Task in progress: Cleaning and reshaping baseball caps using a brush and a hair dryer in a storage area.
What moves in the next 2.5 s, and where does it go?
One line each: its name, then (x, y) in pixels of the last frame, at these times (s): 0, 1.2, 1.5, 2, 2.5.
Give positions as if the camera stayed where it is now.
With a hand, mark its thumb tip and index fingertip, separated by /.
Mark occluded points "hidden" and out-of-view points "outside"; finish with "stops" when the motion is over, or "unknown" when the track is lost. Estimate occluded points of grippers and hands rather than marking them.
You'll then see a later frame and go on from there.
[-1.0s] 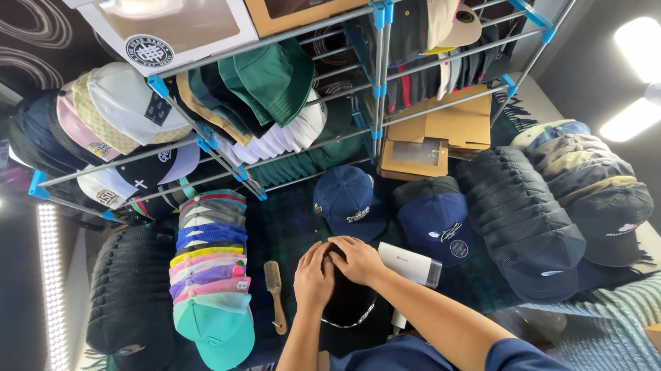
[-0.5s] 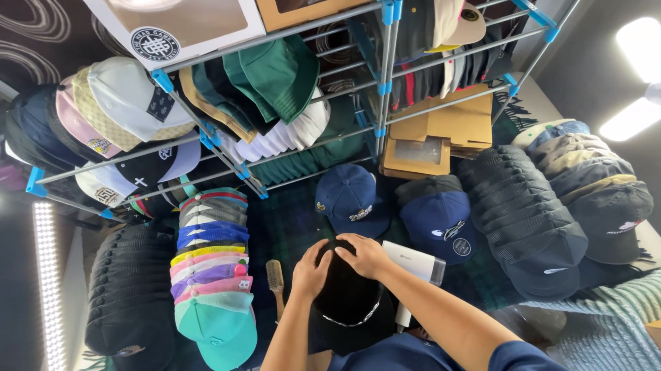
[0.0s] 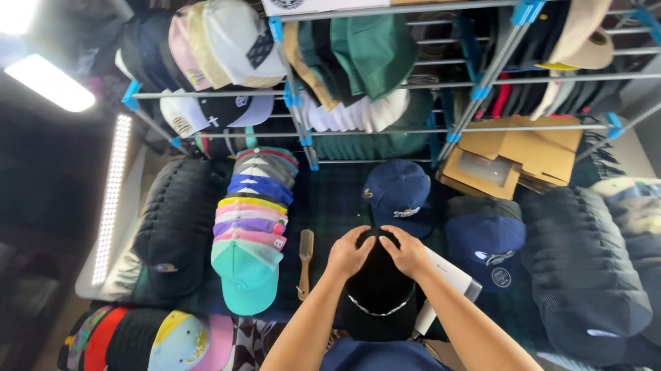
black baseball cap with white lettering: (378, 285) (379, 285) (381, 285) (379, 285) (358, 289)
left hand: (373, 237)/(369, 228) (343, 242)/(355, 232) (338, 251)/(349, 242) (337, 246)/(350, 242) (318, 249)/(336, 244)
right hand: (382, 237)/(382, 228) (411, 248)/(396, 235) (418, 253)/(405, 243) (417, 253)/(405, 245) (395, 256)/(387, 250)

